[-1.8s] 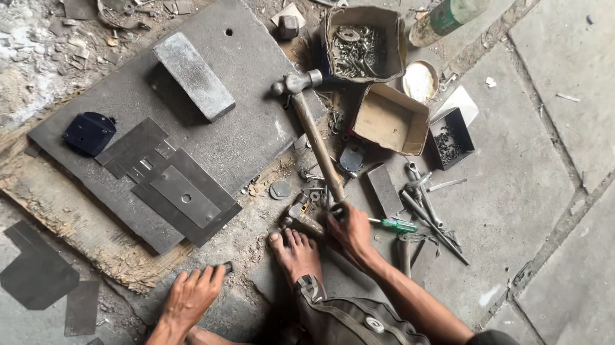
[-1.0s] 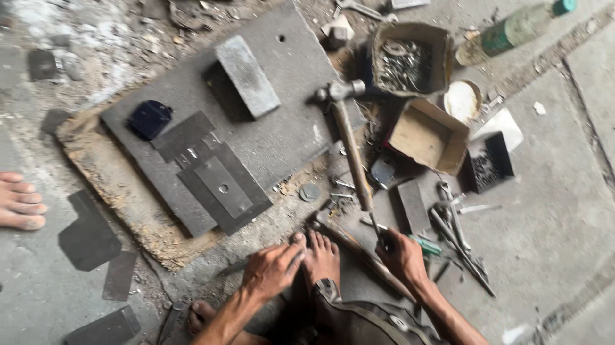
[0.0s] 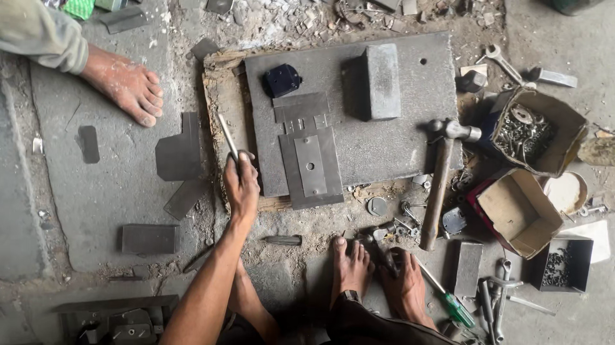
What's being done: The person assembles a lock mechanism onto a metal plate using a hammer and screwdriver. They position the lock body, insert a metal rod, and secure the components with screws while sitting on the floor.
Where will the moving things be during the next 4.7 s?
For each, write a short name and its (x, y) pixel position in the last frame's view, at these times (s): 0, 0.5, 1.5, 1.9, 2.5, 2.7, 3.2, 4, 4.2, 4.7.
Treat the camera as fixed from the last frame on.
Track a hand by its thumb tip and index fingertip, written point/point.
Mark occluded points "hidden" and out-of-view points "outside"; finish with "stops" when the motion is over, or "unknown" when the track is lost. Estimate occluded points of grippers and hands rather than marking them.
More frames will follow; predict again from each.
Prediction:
small ball-peen hammer with dark handle: (395, 270) (405, 276) (412, 217) (395, 162) (414, 149) (431, 182) (439, 204) (422, 157) (540, 166) (407, 236)
long steel punch rod: (232, 146) (240, 123) (253, 112) (304, 119) (284, 109) (270, 101) (276, 106) (334, 113) (334, 116) (252, 118)
left hand: (242, 157)/(254, 160) (250, 119)/(223, 111) (271, 116)/(262, 104) (297, 119)/(304, 114) (286, 113)/(289, 111) (287, 107)/(265, 91) (292, 109)/(267, 90) (328, 117)/(333, 110) (327, 124)/(333, 108) (272, 124)/(267, 116)
right hand: (383, 269)/(394, 252) (408, 269)/(407, 255) (410, 241)/(412, 224) (402, 198)/(412, 164) (413, 196)/(423, 171) (422, 212)/(427, 197) (428, 229)/(436, 207) (431, 203)/(443, 173) (475, 198)/(494, 163) (400, 243)/(401, 238)

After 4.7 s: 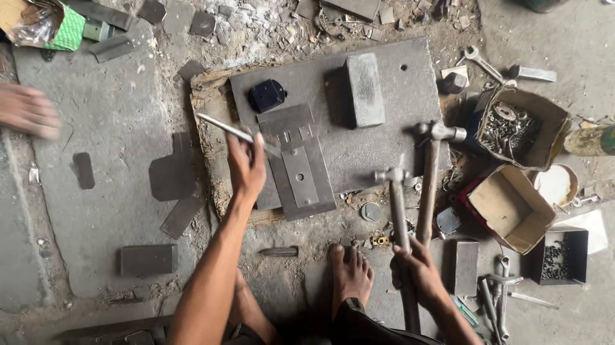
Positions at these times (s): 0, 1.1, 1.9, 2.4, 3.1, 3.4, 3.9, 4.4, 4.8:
small ball-peen hammer with dark handle: (402, 240) (409, 223) (409, 223) (409, 223) (421, 218) (417, 213) (416, 217) (425, 211) (420, 230)
long steel punch rod: (238, 133) (266, 169) (283, 223) (266, 237) (242, 256) (213, 252) (209, 257) (174, 268) (198, 262)
left hand: (258, 138)/(253, 131) (273, 180)/(270, 175) (261, 229)/(262, 216) unknown
right hand: (394, 247)/(395, 242) (344, 230)/(340, 216) (439, 324)/(442, 318) outside (434, 262)/(440, 251) (410, 226)/(414, 211) (402, 217)/(407, 211) (409, 210)/(420, 205) (404, 224)/(412, 211)

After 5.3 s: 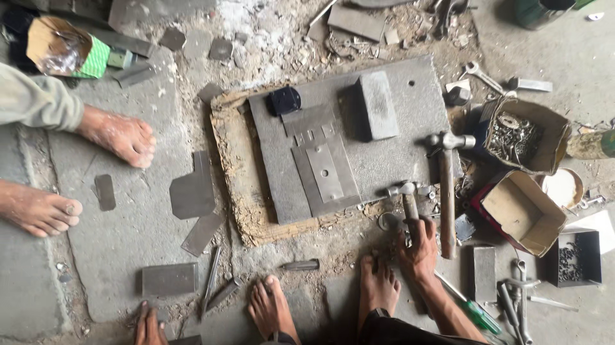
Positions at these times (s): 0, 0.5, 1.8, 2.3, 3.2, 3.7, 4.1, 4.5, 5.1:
small ball-peen hammer with dark handle: (415, 235) (421, 233) (411, 244) (414, 240) (378, 194) (398, 217) (414, 236) (413, 237) (517, 255)
short steel punch: hidden hidden (302, 149) (303, 150) (316, 159) (300, 155) (304, 180) (305, 179) (323, 185)
left hand: (208, 312)/(195, 296) (199, 298)/(187, 290) (303, 148)/(307, 144) (304, 149)/(308, 146) (320, 161)/(321, 154) (305, 158)/(308, 156) (304, 180)/(307, 177) (305, 180)/(307, 177) (324, 187)/(324, 177)
right hand: (402, 232)/(407, 221) (407, 230)/(412, 219) (418, 252)/(403, 245) (413, 248)/(404, 242) (390, 218)/(392, 188) (395, 238)/(400, 211) (409, 255)/(416, 231) (406, 252)/(413, 226) (451, 268)/(444, 260)

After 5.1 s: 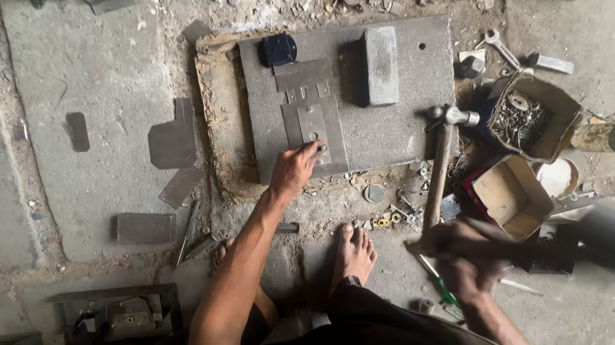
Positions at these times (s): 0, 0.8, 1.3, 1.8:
small ball-peen hammer with dark handle: (519, 249) (391, 228) (388, 245) (388, 245)
short steel punch: (319, 150) (324, 160) (328, 231) (328, 231)
notched metal lock plate assembly: (310, 119) (310, 119) (281, 124) (295, 139)
left hand: (320, 153)/(321, 141) (325, 189)/(330, 172) (260, 158)/(247, 135) (275, 197)/(287, 161)
right hand: (444, 254)/(438, 245) (393, 244)/(398, 241) (430, 229)/(431, 226) (425, 224)/(426, 220)

